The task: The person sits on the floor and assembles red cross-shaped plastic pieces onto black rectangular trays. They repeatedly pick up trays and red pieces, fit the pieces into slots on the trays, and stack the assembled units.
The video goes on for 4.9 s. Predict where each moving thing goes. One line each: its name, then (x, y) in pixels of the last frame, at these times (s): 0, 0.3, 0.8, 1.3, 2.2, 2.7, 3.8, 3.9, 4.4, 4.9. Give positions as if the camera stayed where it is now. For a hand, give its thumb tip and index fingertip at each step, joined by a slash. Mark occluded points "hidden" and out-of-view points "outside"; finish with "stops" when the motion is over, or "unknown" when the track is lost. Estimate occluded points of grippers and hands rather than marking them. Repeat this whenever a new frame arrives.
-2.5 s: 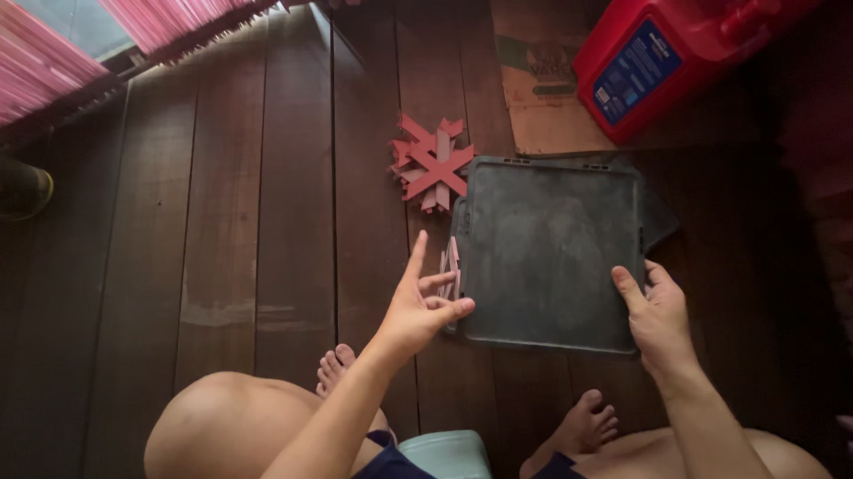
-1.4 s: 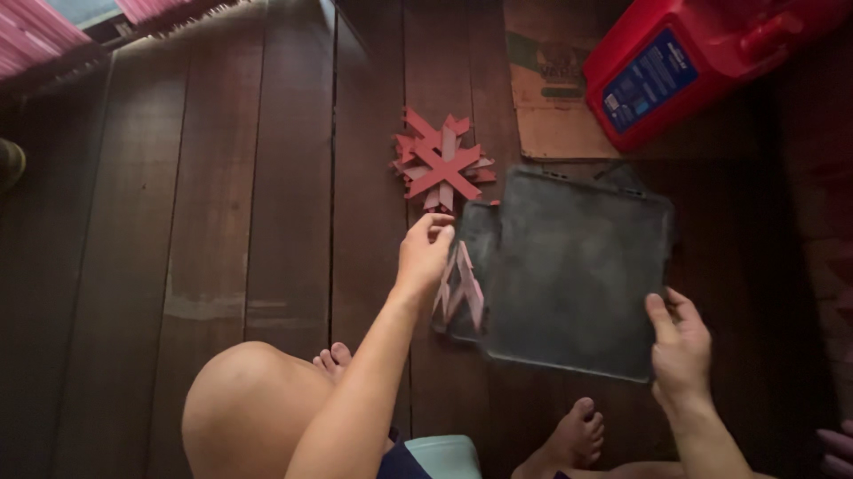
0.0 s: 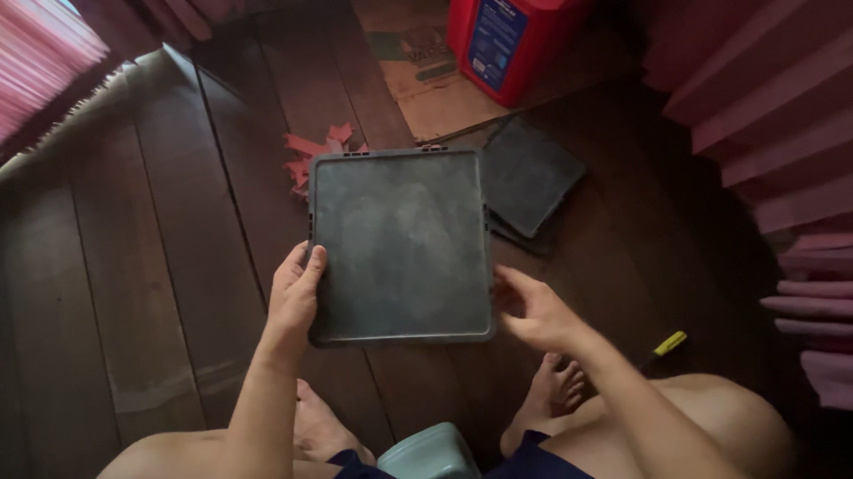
black tray rack with red cross supports: (400, 247) (378, 236) (367, 262) (386, 278) (397, 282) (400, 283) (402, 280) (402, 282) (447, 283) (435, 285)
left hand: (318, 247)/(334, 241) (404, 322)/(358, 235) (340, 337)/(329, 278) (342, 337)/(329, 284) (326, 320)/(315, 273) (341, 327)/(337, 277) (326, 308)/(316, 263) (309, 300)/(298, 250) (297, 280)/(284, 225) (314, 282)/(303, 224)
right hand: (498, 315)/(485, 269) (458, 303)/(447, 272) (398, 317)/(381, 282) (377, 322)/(366, 276) (376, 319)/(368, 271) (372, 319)/(368, 273) (374, 309)/(370, 261) (365, 302)/(361, 254) (339, 278)/(340, 228) (356, 278)/(354, 229)

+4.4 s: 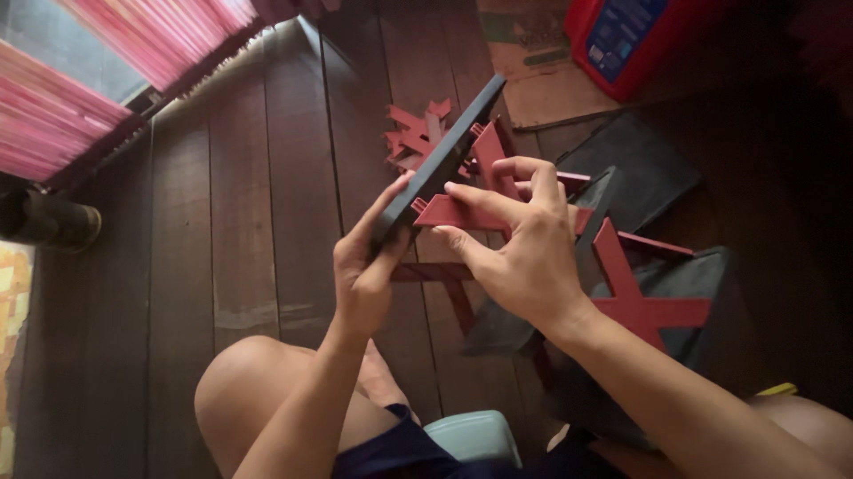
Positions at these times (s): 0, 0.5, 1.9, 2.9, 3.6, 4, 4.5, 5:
black tray rack with red cross supports: (546, 259) (534, 259) (515, 299) (490, 289) (511, 238) (508, 233) (557, 264) (556, 264)
left hand: (401, 234)/(400, 180) (417, 238)/(420, 181) (463, 196)/(452, 190) (496, 248)/(478, 185) (545, 287)/(510, 208) (565, 408)/(566, 286) (511, 287)/(490, 233) (511, 298)/(484, 226)
right hand: (443, 237)/(452, 190) (458, 240)/(465, 193) (475, 307)/(467, 296) (517, 262)/(501, 248) (551, 249)/(536, 253) (633, 208)/(597, 202) (514, 302)/(544, 241) (523, 294)/(550, 237)

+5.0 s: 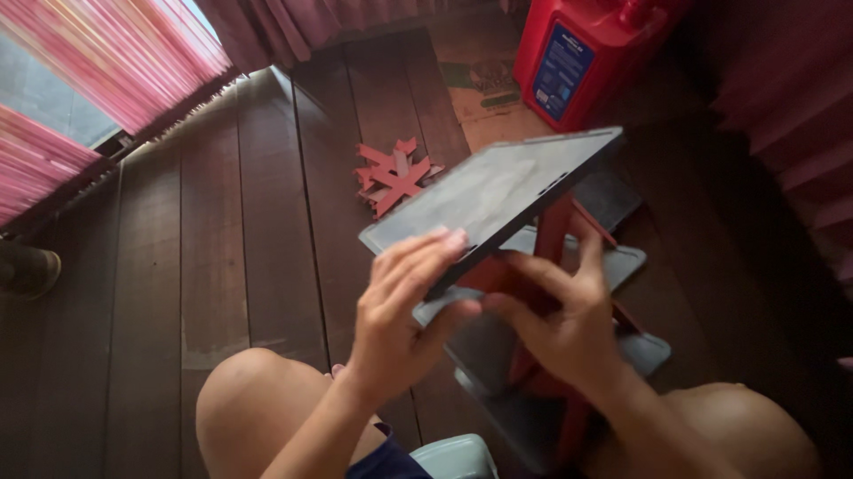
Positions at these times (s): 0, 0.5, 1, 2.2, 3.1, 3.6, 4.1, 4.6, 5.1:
black tray rack with red cross supports: (513, 273) (528, 270) (588, 299) (582, 298) (600, 276) (572, 263) (519, 263) (473, 293) (481, 274)
left hand: (476, 303)/(448, 241) (337, 205)/(335, 169) (429, 205)/(413, 168) (453, 261)/(437, 196) (454, 311)/(472, 251) (451, 293)/(435, 265) (528, 348)/(488, 315) (516, 389)/(504, 380) (490, 375)/(506, 359)
right hand: (489, 304)/(508, 252) (622, 257)/(663, 206) (750, 269)/(756, 231) (724, 250)/(715, 244) (750, 237)/(745, 222) (706, 190)/(712, 159) (697, 249)/(701, 185) (641, 196)/(616, 183) (633, 232)/(629, 207)

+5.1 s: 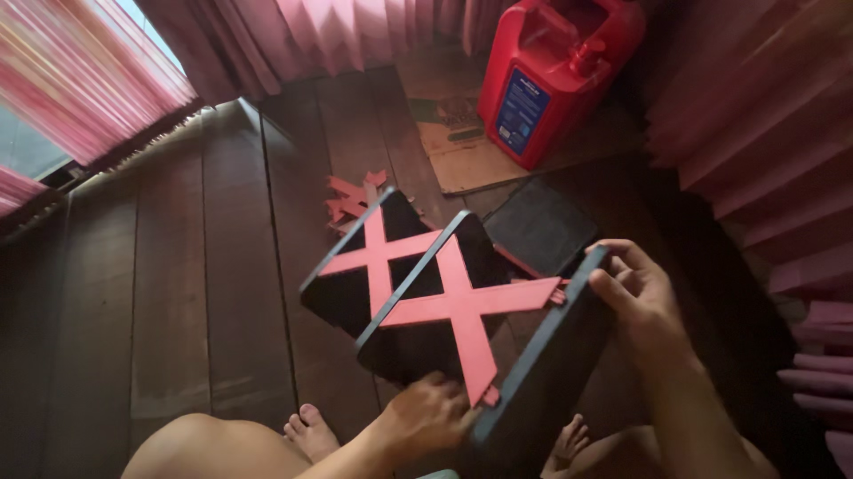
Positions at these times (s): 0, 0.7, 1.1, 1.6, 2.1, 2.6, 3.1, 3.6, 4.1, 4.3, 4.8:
black tray rack with red cross supports: (453, 313) (478, 310) (466, 315) (468, 317) (470, 359) (457, 361) (488, 320) (456, 296) (475, 290) (505, 304) (459, 314)
left hand: (463, 418)/(479, 400) (574, 376)/(563, 350) (572, 376)/(551, 355) (563, 369)/(542, 355) (567, 381)/(552, 367) (564, 364)/(549, 343) (450, 248)/(452, 287) (407, 242)/(435, 286) (424, 240)/(402, 280) (375, 232)/(383, 279) (354, 250)/(382, 260)
right hand: (598, 273)/(593, 247) (610, 288)/(611, 276) (608, 300)/(611, 290) (596, 315)/(603, 301) (568, 308)/(580, 298) (565, 283)/(554, 279) (546, 476)/(541, 348) (488, 378)/(513, 335) (606, 288)/(639, 244) (625, 260)/(588, 269) (551, 292)/(530, 295)

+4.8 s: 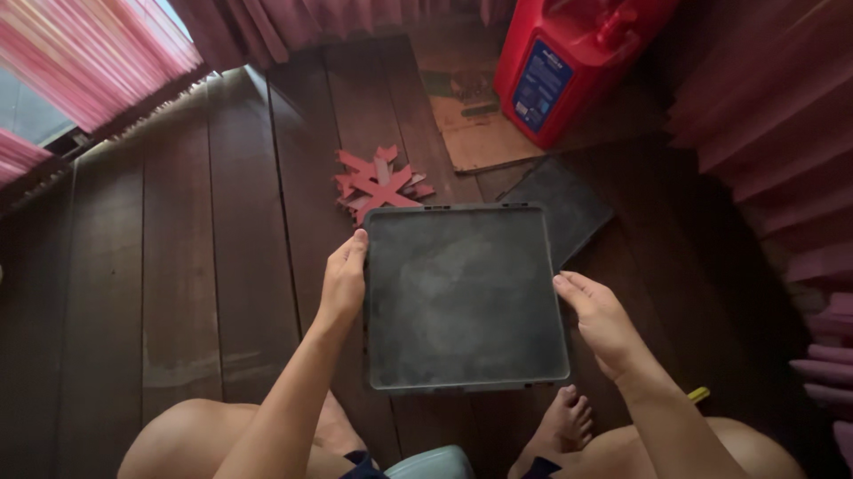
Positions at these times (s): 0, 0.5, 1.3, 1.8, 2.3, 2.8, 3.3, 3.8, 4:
black tray rack with red cross supports: (464, 298) (433, 312) (454, 345) (518, 292) (524, 301) (410, 241) (377, 241) (376, 213) (451, 301)
left hand: (359, 230)/(387, 241) (364, 239)/(364, 240) (487, 284)/(494, 227) (445, 247)/(397, 206) (446, 305)/(436, 277) (341, 303)/(337, 298) (323, 348)/(313, 349) (321, 340)/(288, 338) (340, 339)/(315, 334)
right hand: (560, 278)/(538, 281) (529, 302)/(515, 300) (505, 406)/(541, 412) (517, 378)/(502, 386) (594, 340)/(609, 326) (512, 336)/(508, 320) (455, 195)/(455, 183) (400, 207)/(404, 185) (405, 197)/(406, 183)

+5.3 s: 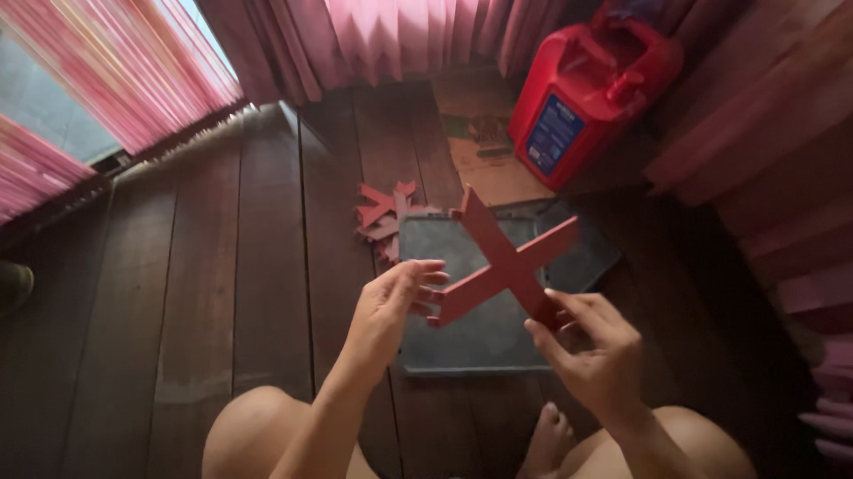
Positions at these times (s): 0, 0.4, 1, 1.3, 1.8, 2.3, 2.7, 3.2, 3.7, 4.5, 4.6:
black tray rack with red cross supports: (480, 293) (480, 293) (480, 293) (480, 293) (496, 297) (411, 294) (426, 286) (416, 292) (414, 293) (374, 287) (377, 282)
red cross-shaped plastic piece: (512, 267) (536, 278) (555, 282) (581, 270) (593, 277) (606, 285) (588, 304) (568, 293) (563, 291) (544, 305) (549, 309)
left hand: (412, 267)/(443, 267) (442, 296)/(471, 304) (482, 324)/(493, 315) (381, 262)/(398, 267) (436, 268)/(449, 272) (468, 274)/(449, 270) (428, 269)/(436, 276) (440, 275)/(437, 273) (447, 275)/(446, 276) (435, 272)/(432, 270) (435, 275)/(435, 270)
right hand: (533, 324)/(550, 290) (561, 331)/(583, 296) (526, 308)/(517, 290) (557, 284)/(540, 281) (569, 294)/(552, 290) (553, 320)/(555, 298) (530, 343)/(533, 319) (517, 342)/(520, 318) (515, 339)/(516, 317) (489, 348)/(497, 325) (491, 346)/(492, 320)

